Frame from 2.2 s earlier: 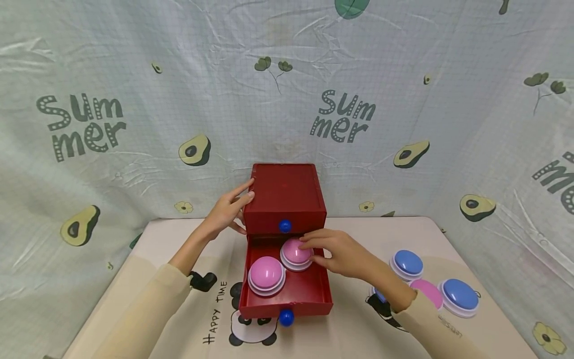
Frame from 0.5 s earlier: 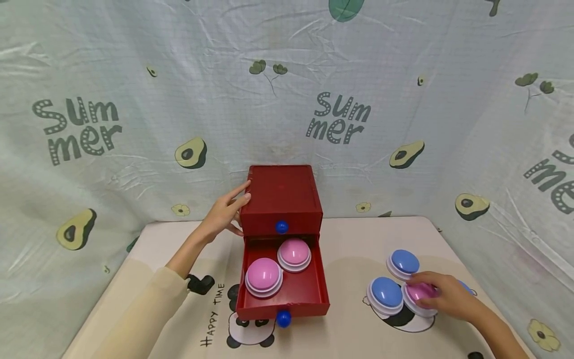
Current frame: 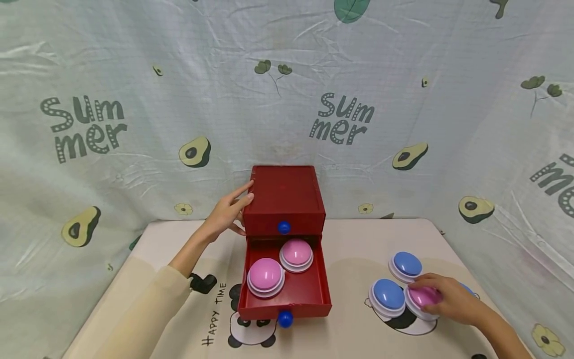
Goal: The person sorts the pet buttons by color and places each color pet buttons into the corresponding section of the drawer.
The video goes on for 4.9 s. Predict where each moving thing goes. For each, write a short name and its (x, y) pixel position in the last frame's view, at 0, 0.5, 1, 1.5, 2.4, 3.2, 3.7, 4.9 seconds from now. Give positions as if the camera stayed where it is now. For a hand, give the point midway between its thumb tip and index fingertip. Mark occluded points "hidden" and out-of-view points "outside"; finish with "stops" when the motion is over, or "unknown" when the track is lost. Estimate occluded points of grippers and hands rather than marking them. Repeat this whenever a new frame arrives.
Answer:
pink pet button: (423, 299) (425, 295) (407, 274) (367, 257) (306, 273) (300, 283) (301, 285) (302, 288)
right hand: (411, 299) (412, 293) (393, 273) (356, 258) (294, 271) (288, 284) stops

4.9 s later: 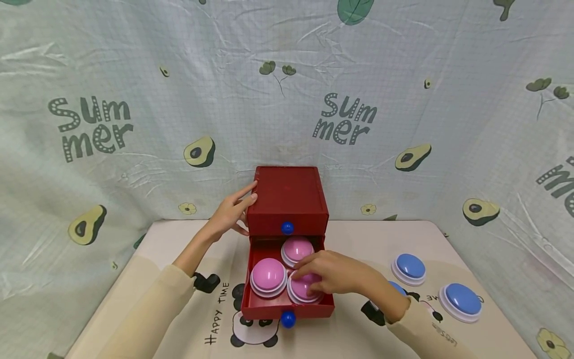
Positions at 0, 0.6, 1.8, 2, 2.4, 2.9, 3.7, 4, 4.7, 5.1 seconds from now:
red drawer with blue knob: (288, 287) (288, 287) (288, 287) (288, 287) (288, 287) (288, 287) (288, 276) (288, 269) (287, 260) (287, 255)
right hand: (295, 286) (292, 285) (275, 337) (274, 336) (274, 334) (275, 329) (277, 311) (277, 300) (277, 283) (278, 272)

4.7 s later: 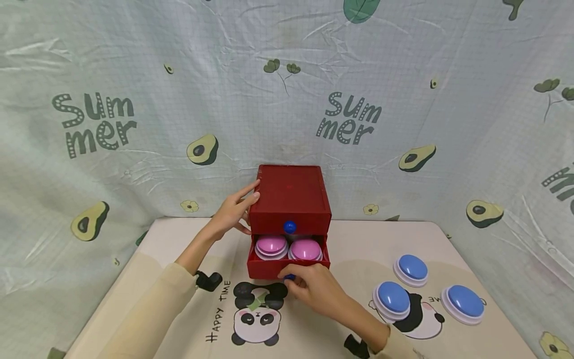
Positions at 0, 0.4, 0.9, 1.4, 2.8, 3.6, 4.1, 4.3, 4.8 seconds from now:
red drawer with blue knob: (289, 259) (289, 254) (289, 245) stops
red drawer with blue knob: hidden hidden (288, 261) (288, 261) (288, 262) (288, 279) (287, 291) (287, 293) (285, 295)
right hand: (279, 282) (280, 272) (279, 254) (278, 256) (279, 268) (280, 302) (278, 326) (277, 333) (274, 339)

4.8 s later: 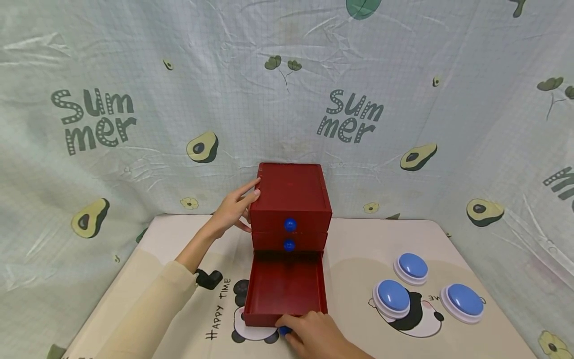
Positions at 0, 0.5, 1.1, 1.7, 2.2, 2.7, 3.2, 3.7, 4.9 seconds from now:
blue pet button: (412, 267) (412, 267) (412, 267) (412, 267) (412, 267) (411, 269) (410, 268) (390, 255) (284, 279)
right hand: (274, 337) (274, 339) (301, 299) (365, 252) (394, 255) (399, 268) (397, 266) (377, 254) (274, 285)

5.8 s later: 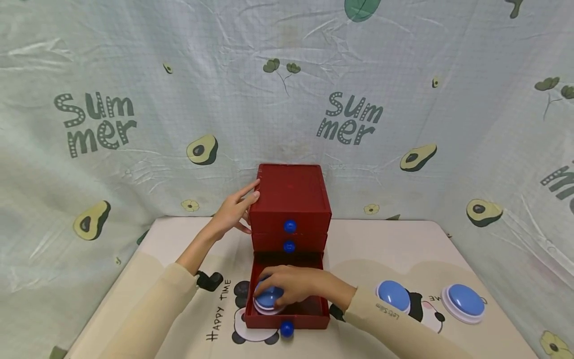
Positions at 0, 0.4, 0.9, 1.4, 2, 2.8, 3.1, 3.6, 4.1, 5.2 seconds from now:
blue pet button: (393, 298) (393, 298) (393, 298) (393, 298) (393, 298) (392, 302) (392, 302) (388, 299) (367, 283) (310, 269)
right hand: (261, 303) (261, 302) (267, 294) (312, 275) (365, 283) (379, 301) (380, 301) (376, 298) (357, 283) (300, 272)

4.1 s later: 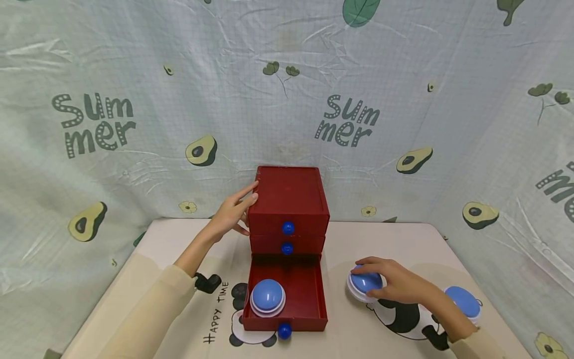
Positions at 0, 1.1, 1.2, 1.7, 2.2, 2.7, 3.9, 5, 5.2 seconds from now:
blue pet button: (365, 283) (309, 270) (306, 272) (301, 276) (298, 276) stops
right hand: (355, 284) (299, 273) (297, 274) (291, 279) (288, 279) (288, 279) (293, 278) (357, 257) (380, 257)

